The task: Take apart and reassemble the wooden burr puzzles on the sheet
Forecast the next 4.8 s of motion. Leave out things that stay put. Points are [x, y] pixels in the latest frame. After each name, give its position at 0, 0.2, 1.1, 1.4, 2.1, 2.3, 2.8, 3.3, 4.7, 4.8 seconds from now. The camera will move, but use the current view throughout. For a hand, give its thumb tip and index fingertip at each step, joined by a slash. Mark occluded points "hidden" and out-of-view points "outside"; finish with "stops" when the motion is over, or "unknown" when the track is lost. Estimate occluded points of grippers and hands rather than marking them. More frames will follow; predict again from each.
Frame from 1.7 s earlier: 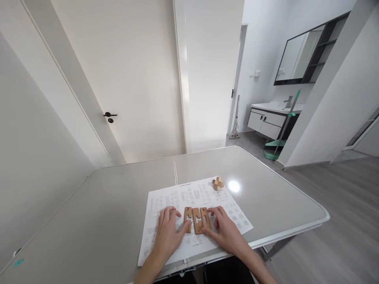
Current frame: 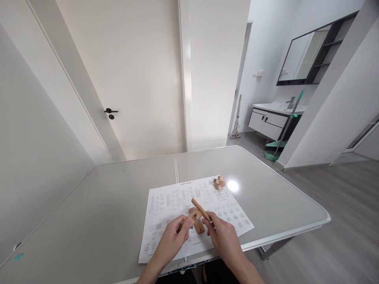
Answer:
flat wooden piece with C-shaped notch: [194, 217] [194, 217] [198, 214] [198, 213] [198, 211] [197, 211] [194, 211] [184, 209] [179, 208] [179, 208]
flat wooden piece with closed slot: [201, 210] [201, 212] [197, 215] [198, 216] [196, 217] [195, 217] [192, 216] [183, 213] [179, 214] [179, 213]
flat wooden piece with narrow side notch: [198, 225] [198, 225] [198, 225] [198, 225] hidden hidden hidden [198, 220] [203, 207] [204, 210]
left hand: [193, 217]/[188, 231] [193, 218]/[188, 232] [197, 214]/[193, 229] [197, 218]/[199, 229] [196, 219]/[198, 232] [196, 219]/[198, 232] [192, 217]/[194, 228] [185, 216]/[190, 219] [180, 217]/[185, 222] [181, 217]/[187, 220]
right hand: [205, 219]/[202, 217] [205, 222]/[202, 220] [203, 226]/[198, 222] [204, 227]/[198, 221] [204, 228]/[197, 217] [204, 226]/[196, 217] [203, 229]/[198, 218] [201, 229]/[202, 216] [210, 212]/[208, 215] [209, 215]/[208, 221]

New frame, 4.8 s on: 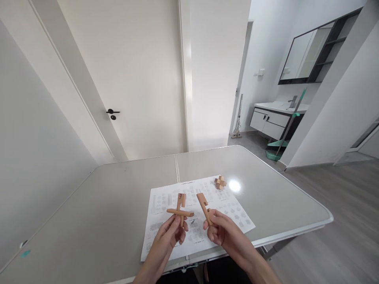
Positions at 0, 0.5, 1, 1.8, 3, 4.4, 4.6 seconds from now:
flat wooden piece with C-shaped notch: [181, 207] [183, 208] [184, 209] [183, 211] [200, 216] [186, 198] [193, 200]
flat wooden piece with closed slot: [181, 212] [183, 215] [183, 216] [184, 218] [201, 224] [188, 202] [195, 205]
flat wooden piece with narrow side notch: [205, 208] [199, 213] [199, 214] [199, 215] [203, 229] [186, 207] [193, 211]
left hand: [182, 216]/[188, 219] [189, 220]/[194, 221] [189, 220]/[195, 221] [190, 222]/[195, 224] [203, 237]/[209, 243] [193, 208]/[197, 220] [196, 212]/[201, 222]
right hand: [210, 214]/[209, 220] [205, 223]/[201, 226] [205, 224]/[203, 228] [206, 226]/[201, 229] [209, 234]/[205, 246] [196, 215]/[201, 208] [192, 215]/[206, 190]

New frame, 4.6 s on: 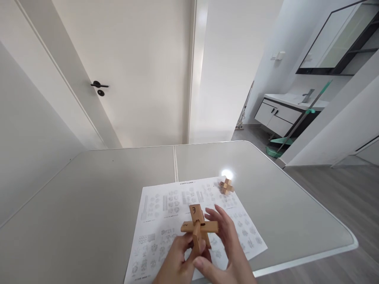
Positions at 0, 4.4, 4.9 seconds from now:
flat wooden piece with C-shaped notch: [197, 218] [234, 201] [234, 201]
flat wooden piece with closed slot: [200, 226] [229, 171] [229, 171]
flat wooden piece with narrow side notch: [197, 235] [232, 204] [232, 204]
left hand: [203, 243]/[206, 250] [147, 221]/[149, 223] unknown
right hand: [199, 252]/[218, 209] [252, 214]/[252, 215] [227, 184]/[231, 189]

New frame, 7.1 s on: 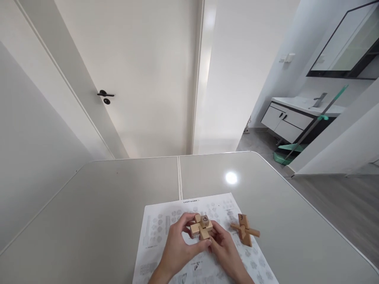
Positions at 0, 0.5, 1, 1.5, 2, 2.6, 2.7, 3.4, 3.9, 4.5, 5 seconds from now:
small light wooden burr puzzle: [202, 226] [199, 223] [201, 221] [200, 220] [206, 221] [200, 218] [196, 220] [181, 225] [175, 231] [166, 220] [164, 217]
small notched light wooden block: hidden hidden hidden hidden [193, 223] [164, 217] [162, 209] stops
small C-shaped light wooden block: hidden hidden hidden hidden hidden [193, 220] [187, 223] [172, 230] [166, 230] [147, 225] [154, 223]
left hand: [209, 240]/[204, 220] [205, 234]/[201, 222] [208, 231]/[203, 220] [206, 236]/[199, 228] [195, 234]/[189, 222] [171, 221]/[172, 210] [184, 226]/[186, 224] [175, 232]/[177, 238] [166, 233]/[170, 239] [147, 227]/[148, 219] [155, 227]/[154, 212]
right hand: [204, 231]/[200, 228] [203, 229]/[199, 229] [206, 228]/[202, 230] [207, 227]/[202, 226] [209, 226]/[203, 222] [205, 224]/[200, 223] [201, 226]/[196, 224] [184, 230]/[179, 233] [175, 234]/[172, 242] [167, 229]/[168, 233] [170, 219]/[171, 222]

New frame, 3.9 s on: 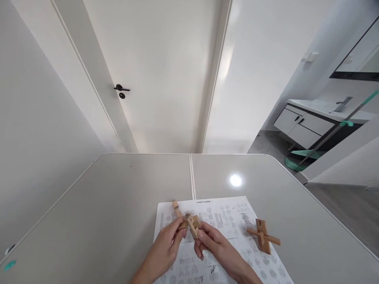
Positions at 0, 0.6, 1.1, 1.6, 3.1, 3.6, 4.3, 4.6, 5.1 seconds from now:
flat wooden piece with C-shaped notch: [263, 236] [263, 236] [263, 236] [262, 234] [235, 240] [235, 239] [235, 234] stops
flat wooden piece with closed slot: [264, 236] [264, 236] [264, 236] [261, 234] [235, 243] [235, 241] [236, 238] stops
flat wooden piece with narrow side notch: [262, 237] [262, 237] [262, 237] [261, 238] [248, 254] [252, 254] [258, 252] [262, 253] [284, 260]
small light wooden burr puzzle: [194, 226] [183, 215] [178, 211] [181, 207] stops
small C-shaped light wooden block: [183, 224] [161, 217] [168, 216] [170, 207] stops
left hand: [186, 227]/[190, 233] [165, 220]/[164, 211] [171, 220]/[170, 205] [166, 237]/[166, 220] [232, 228]/[235, 224] [239, 235]/[238, 233] [242, 233]/[238, 236] stops
right hand: [198, 229]/[193, 237] [188, 224]/[187, 228] [186, 213]/[186, 217] [274, 248]/[271, 241] [257, 244]/[253, 250] [258, 244]/[251, 247] [256, 242]/[250, 241] [245, 268]/[252, 223] [260, 265]/[261, 232]

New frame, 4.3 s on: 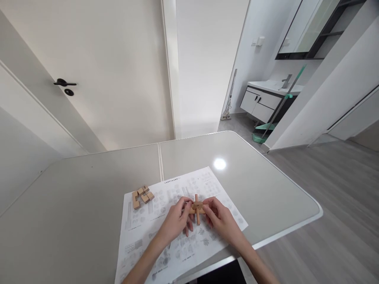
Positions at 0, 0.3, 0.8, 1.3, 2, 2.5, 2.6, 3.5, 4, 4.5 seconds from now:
flat wooden piece with C-shaped notch: [197, 207] [197, 206] [197, 205] [197, 204] [201, 205] [215, 211] [215, 212] [209, 212] [207, 209] [212, 214]
flat wooden piece with closed slot: [198, 210] [200, 209] [200, 208] [199, 208] [194, 203] [206, 210] [205, 210] [196, 217] [193, 214] [200, 225]
flat wooden piece with narrow side notch: [197, 211] [198, 209] [216, 209] [217, 206] stops
left hand: [194, 202]/[195, 206] [194, 201]/[194, 204] [193, 200]/[194, 204] [194, 200]/[193, 204] [197, 199]/[198, 203] [216, 221]/[216, 213] [216, 220]/[213, 215] [194, 205]/[203, 209] [188, 208]/[199, 207] [197, 219]/[205, 219]
right hand: [205, 205]/[204, 207] [196, 229]/[203, 191] [212, 224]/[213, 197] [203, 215]/[202, 196] [209, 213]/[199, 209] [226, 211]/[218, 211] [226, 212]/[219, 216] [219, 205]/[213, 212] [216, 207]/[213, 212] [222, 213]/[215, 220]

